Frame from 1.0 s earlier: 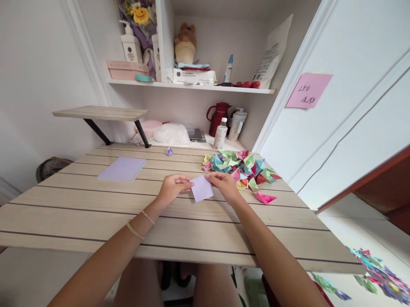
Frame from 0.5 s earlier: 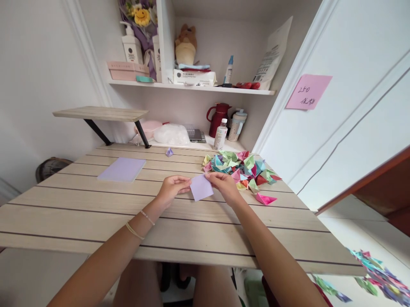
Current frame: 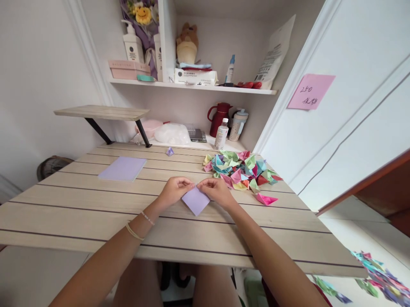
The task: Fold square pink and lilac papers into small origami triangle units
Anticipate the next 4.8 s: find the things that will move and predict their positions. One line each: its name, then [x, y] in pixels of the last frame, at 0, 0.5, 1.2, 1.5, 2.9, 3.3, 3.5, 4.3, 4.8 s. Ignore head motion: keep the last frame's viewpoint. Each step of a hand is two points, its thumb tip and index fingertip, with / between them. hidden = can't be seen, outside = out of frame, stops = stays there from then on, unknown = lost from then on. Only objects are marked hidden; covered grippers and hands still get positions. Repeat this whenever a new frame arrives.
folded lilac origami paper: [195, 200] [193, 200] [186, 187] [181, 179] [193, 171] stops
left hand: [195, 186]/[195, 187] [195, 186]/[195, 186] [182, 173]/[180, 174] [176, 168]/[175, 169] [184, 174]/[186, 174] [184, 175]/[186, 175] [184, 174]/[186, 175] [197, 187]/[193, 175] [200, 189]/[198, 179]
right hand: [200, 188]/[198, 188] [198, 187]/[196, 189] [202, 187]/[200, 189] [200, 186]/[197, 182] [203, 185]/[201, 167] [201, 186]/[202, 167] [202, 186]/[199, 170] [208, 176]/[210, 177] [206, 178]/[210, 168]

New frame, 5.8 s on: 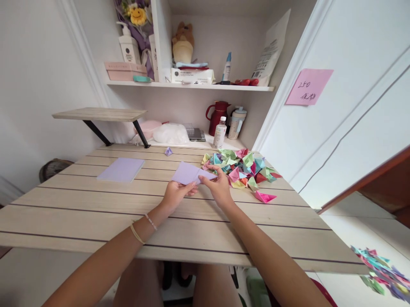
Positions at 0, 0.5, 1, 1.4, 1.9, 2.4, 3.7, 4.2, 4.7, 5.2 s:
folded lilac origami paper: [192, 174] [190, 173] [189, 173] [188, 172] [189, 173] [190, 173] [197, 181] [198, 173] [197, 169] [196, 175]
left hand: [197, 185]/[196, 183] [195, 184]/[195, 184] [195, 184]/[194, 184] [194, 183]/[193, 185] [194, 185]/[194, 186] [195, 185]/[194, 187] [188, 186]/[192, 182] [188, 180]/[189, 176] [192, 182]/[188, 178] [197, 187]/[194, 185]
right hand: [202, 177]/[208, 168] [197, 185]/[208, 164] [200, 185]/[210, 164] [202, 184]/[210, 163] [200, 186]/[207, 166] [201, 185]/[207, 168] [209, 184]/[208, 164] [202, 187]/[201, 177] [207, 175]/[212, 171] [206, 177]/[212, 166]

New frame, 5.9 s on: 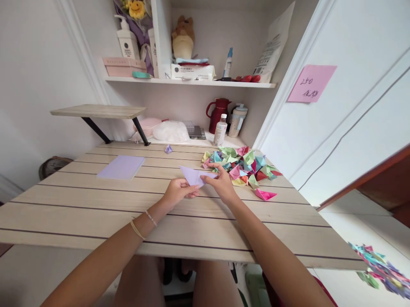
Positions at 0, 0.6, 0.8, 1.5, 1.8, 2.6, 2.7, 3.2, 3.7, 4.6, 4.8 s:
left hand: [199, 188]/[198, 188] [197, 186]/[196, 186] [196, 185]/[195, 186] [195, 186]/[194, 186] [193, 185]/[191, 185] [195, 189]/[194, 192] [195, 187]/[193, 191] [189, 177]/[191, 171] [190, 178]/[191, 173] stops
right hand: [204, 178]/[209, 167] [201, 186]/[205, 167] [205, 182]/[210, 166] [211, 179]/[214, 162] [221, 172]/[225, 159] [202, 187]/[201, 176] [204, 185]/[204, 174] [204, 181]/[201, 176] [195, 186]/[194, 178] stops

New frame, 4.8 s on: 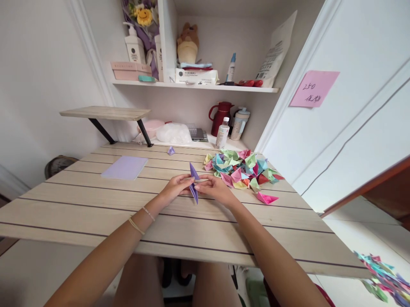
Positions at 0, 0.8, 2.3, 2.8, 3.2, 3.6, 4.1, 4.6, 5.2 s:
folded lilac origami paper: [194, 182] [195, 189] [196, 187] [199, 188] [203, 189] [200, 186] [198, 186] [201, 195] [197, 195]
left hand: [193, 181]/[195, 176] [197, 187]/[201, 179] [195, 187]/[199, 181] [196, 185]/[196, 177] [197, 191]/[202, 180] [195, 186]/[196, 179] [192, 180]/[194, 179] [199, 186]/[196, 185] [196, 183]/[195, 183]
right hand: [198, 189]/[196, 180] [199, 182]/[198, 177] [201, 185]/[196, 178] [204, 184]/[198, 179] [204, 185]/[197, 181] [206, 186]/[200, 176] [205, 185]/[202, 180] [201, 181]/[199, 182] [202, 185]/[198, 185]

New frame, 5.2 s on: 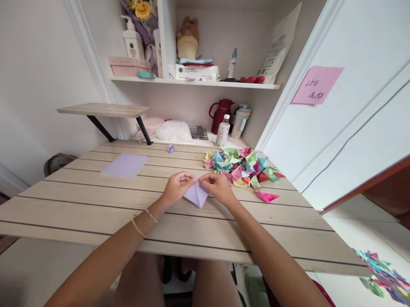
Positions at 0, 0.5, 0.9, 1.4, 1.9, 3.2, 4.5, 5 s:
folded lilac origami paper: [197, 194] [193, 188] [190, 189] [199, 198] [211, 179] [198, 177] [196, 178] [196, 182]
left hand: [196, 182]/[195, 181] [190, 176]/[189, 176] [188, 176]/[188, 176] [197, 185]/[197, 186] [194, 182]/[193, 185] [192, 183]/[193, 174] [191, 181]/[192, 174] [189, 177]/[190, 178]
right hand: [202, 183]/[198, 183] [205, 182]/[203, 183] [204, 179]/[202, 176] [198, 183]/[196, 182] [217, 167]/[214, 169] [204, 188]/[202, 173] [202, 187]/[199, 177] [198, 190]/[195, 177]

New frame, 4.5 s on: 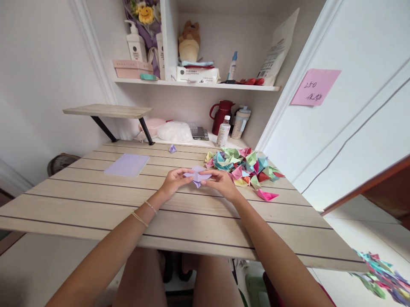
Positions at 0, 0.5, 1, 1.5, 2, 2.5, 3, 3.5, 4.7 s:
folded lilac origami paper: [197, 177] [198, 180] [199, 181] [200, 178] [201, 185] [200, 189] [202, 187] [203, 184] [204, 193]
left hand: [192, 179]/[194, 173] [191, 176]/[192, 176] [195, 184]/[196, 176] [191, 175]/[191, 176] [196, 180]/[197, 178] [197, 181]/[198, 180] [199, 186]/[198, 175] [196, 178]/[200, 173] [201, 187]/[201, 190]
right hand: [203, 185]/[200, 175] [199, 188]/[197, 176] [199, 185]/[198, 182] [205, 176]/[203, 179] [203, 179]/[201, 173] [203, 177]/[201, 174] [205, 175]/[205, 173] [208, 173]/[208, 167] [204, 179]/[203, 170]

